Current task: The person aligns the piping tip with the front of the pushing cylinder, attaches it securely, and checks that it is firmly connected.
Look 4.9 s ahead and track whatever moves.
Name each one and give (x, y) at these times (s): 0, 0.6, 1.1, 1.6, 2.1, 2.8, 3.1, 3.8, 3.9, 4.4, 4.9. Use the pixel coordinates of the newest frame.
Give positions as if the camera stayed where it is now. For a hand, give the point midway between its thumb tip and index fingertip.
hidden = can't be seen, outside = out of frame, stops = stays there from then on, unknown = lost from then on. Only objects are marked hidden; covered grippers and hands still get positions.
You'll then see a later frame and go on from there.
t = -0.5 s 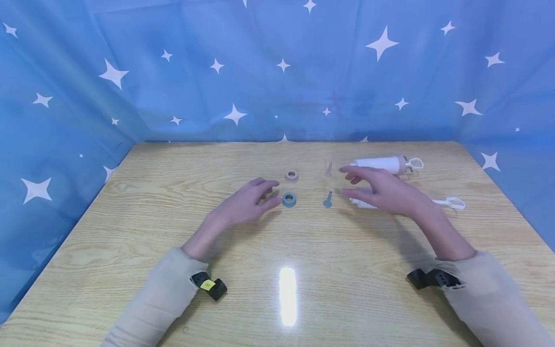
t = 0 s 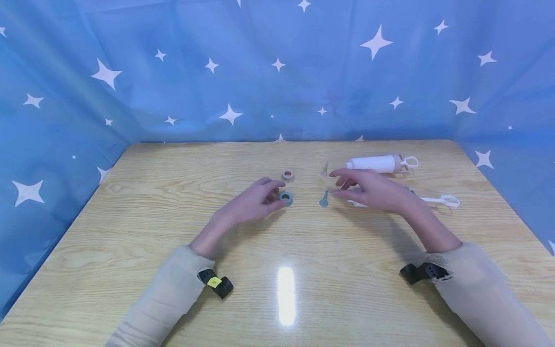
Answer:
teal coupler ring: (285, 199) (285, 199) (287, 198) (287, 198) (286, 198) (287, 198) (290, 196) (292, 194) (292, 194) (294, 189) (298, 188)
teal piping tip: (324, 200) (324, 200) (324, 200) (323, 199) (326, 199) (327, 194) (328, 187) (327, 185) (327, 185) (325, 186) (321, 188)
left hand: (293, 193) (300, 197) (298, 200) (298, 200) (297, 201) (298, 200) (301, 198) (302, 196) (302, 196) (301, 190) (306, 191)
right hand: (340, 186) (335, 193) (329, 197) (329, 199) (332, 200) (332, 194) (331, 189) (331, 190) (331, 190) (327, 190) (324, 194)

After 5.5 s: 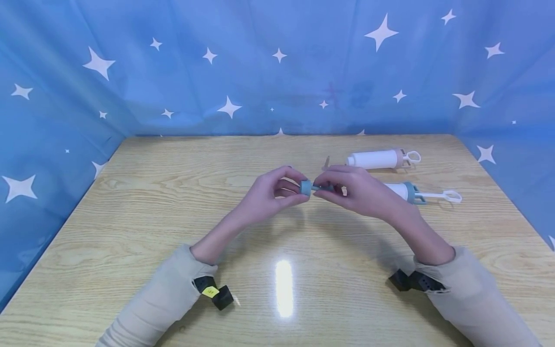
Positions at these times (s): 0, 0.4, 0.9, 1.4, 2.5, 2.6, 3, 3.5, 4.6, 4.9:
teal piping tip: (323, 188) (321, 186) (318, 186) (310, 187) (302, 182) (301, 183) (299, 184) (299, 187) (295, 188) (295, 192)

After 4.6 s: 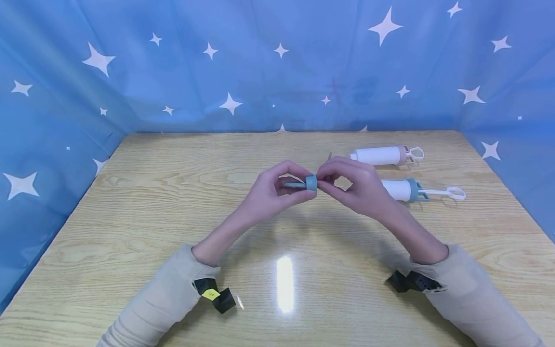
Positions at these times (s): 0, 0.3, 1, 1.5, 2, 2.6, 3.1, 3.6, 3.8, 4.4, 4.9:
right hand: (324, 183) (325, 184) (326, 183) (330, 181) (337, 174) (342, 174) (348, 173) (350, 172) (353, 173) (358, 177) (360, 179)

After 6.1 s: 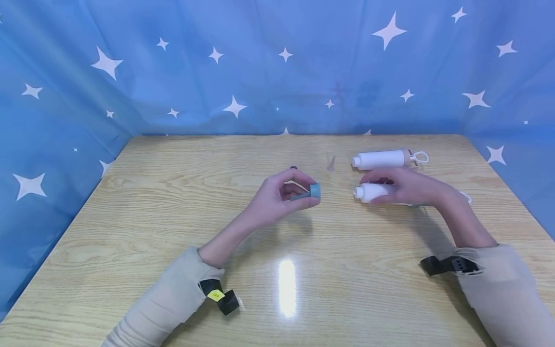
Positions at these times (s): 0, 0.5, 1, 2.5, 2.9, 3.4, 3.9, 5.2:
white piping cylinder with teal cap and plunger: (390, 195) (391, 194) (388, 190) (375, 186) (369, 189) (363, 195) (359, 197) (355, 199)
right hand: (373, 197) (376, 198) (373, 188) (359, 185) (355, 189) (349, 196) (346, 198) (340, 201)

